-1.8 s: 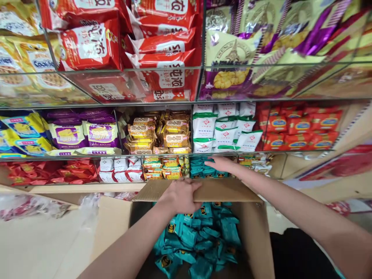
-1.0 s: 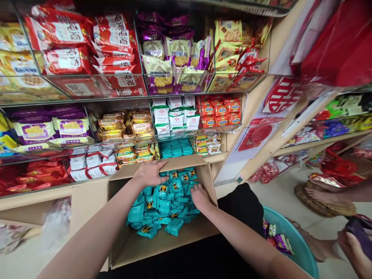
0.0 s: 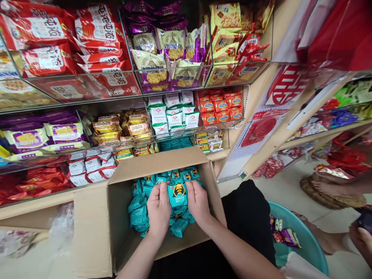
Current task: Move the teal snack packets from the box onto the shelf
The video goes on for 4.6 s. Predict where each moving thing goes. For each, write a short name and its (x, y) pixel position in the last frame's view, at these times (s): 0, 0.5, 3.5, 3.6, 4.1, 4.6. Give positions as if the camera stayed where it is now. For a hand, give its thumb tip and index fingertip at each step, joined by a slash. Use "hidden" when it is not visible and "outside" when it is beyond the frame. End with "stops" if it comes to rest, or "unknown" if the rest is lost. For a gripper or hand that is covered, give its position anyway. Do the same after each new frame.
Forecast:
cardboard box: (163, 208) (163, 208) (159, 200) (161, 202) (160, 205) (161, 205)
teal snack packet: (178, 194) (174, 187) hidden hidden hidden hidden
left hand: (165, 184)/(170, 187) (158, 184)/(163, 192) (152, 177)/(154, 165) (153, 177)/(154, 165) (152, 177)/(153, 164) (160, 193)/(156, 185)
right hand: (188, 183)/(188, 193) (181, 190)/(179, 189) (164, 144)/(167, 144) (167, 148)/(170, 147) (162, 196)/(164, 184) (168, 190)/(169, 188)

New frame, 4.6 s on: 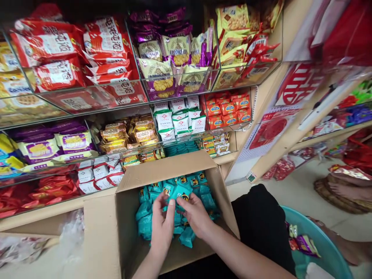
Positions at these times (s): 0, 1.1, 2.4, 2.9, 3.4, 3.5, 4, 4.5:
teal snack packet: (181, 196) (187, 208) hidden hidden hidden hidden hidden hidden
left hand: (170, 202)/(166, 192) (172, 197)/(174, 203) (165, 186)/(164, 171) stops
right hand: (179, 198)/(179, 196) (197, 190)/(198, 199) unknown

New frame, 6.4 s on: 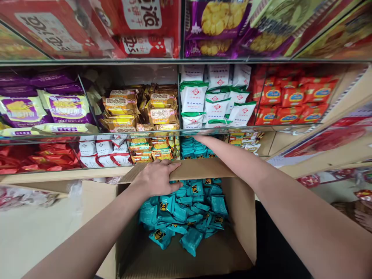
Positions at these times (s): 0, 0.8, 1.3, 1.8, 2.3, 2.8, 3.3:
cardboard box: (183, 219) (183, 219) (181, 222) (178, 227) (188, 236) stops
teal snack packet: hidden hidden hidden (189, 191) (209, 214) (218, 230) (235, 191)
left hand: (181, 184)/(181, 162) (181, 182)/(181, 162) (181, 183)/(181, 161) (181, 183)/(180, 162) (194, 205)/(192, 193) (210, 218)/(203, 233) (203, 198)/(202, 180)

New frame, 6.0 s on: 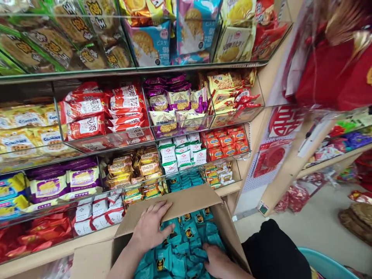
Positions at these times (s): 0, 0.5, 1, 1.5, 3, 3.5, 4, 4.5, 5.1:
cardboard box: (177, 244) (178, 257) (178, 257) (178, 257) (178, 257) (178, 266) (177, 269) (175, 261) (174, 251)
teal snack packet: hidden (194, 243) (187, 241) (197, 246) hidden (174, 185) (174, 185) (174, 185) hidden
teal snack packet: hidden hidden hidden hidden hidden hidden hidden (193, 239) (198, 229)
left hand: (170, 225)/(171, 204) (183, 248)/(181, 231) (183, 224)/(185, 221) (185, 227)/(186, 244) (172, 224)/(173, 204) (172, 224)/(174, 204) (172, 223)/(174, 203) (170, 221)/(171, 203) (188, 221)/(192, 221)

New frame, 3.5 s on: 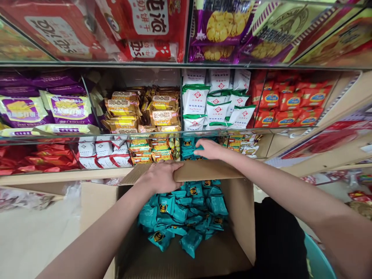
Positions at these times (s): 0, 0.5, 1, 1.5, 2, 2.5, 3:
teal snack packet: hidden hidden (196, 195) (224, 206) (221, 217) (226, 212) (254, 183)
left hand: (182, 184)/(184, 163) (182, 183)/(185, 162) (180, 181)/(183, 161) (218, 198)/(217, 195) (210, 198)/(210, 200) (207, 188)/(207, 191) (207, 189)/(209, 168)
right hand: (197, 158)/(198, 153) (191, 204)/(184, 200) (198, 198)/(196, 193) (243, 196)/(234, 193) (244, 192)/(239, 207) (266, 184)/(240, 189) (247, 189)/(248, 177)

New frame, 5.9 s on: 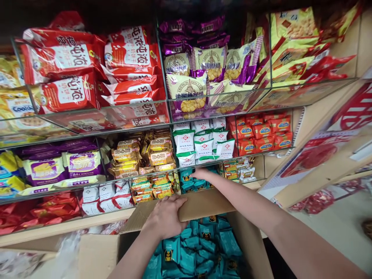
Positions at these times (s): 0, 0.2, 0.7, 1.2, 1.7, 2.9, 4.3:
cardboard box: (189, 248) (190, 253) (192, 257) (192, 258) (193, 262) (197, 275) (189, 260)
teal snack packet: hidden hidden hidden hidden (209, 258) (219, 252) (188, 179)
left hand: (186, 222)/(188, 199) (187, 222)/(188, 199) (187, 224)/(187, 200) (187, 223)/(186, 199) (190, 226)/(189, 202) (205, 247)/(209, 248) (194, 221)/(194, 199)
right hand: (190, 177)/(191, 174) (195, 186)/(195, 175) outside/(193, 255) outside/(203, 261) (218, 251)/(216, 257) (239, 255)/(218, 235) (190, 180)/(184, 171)

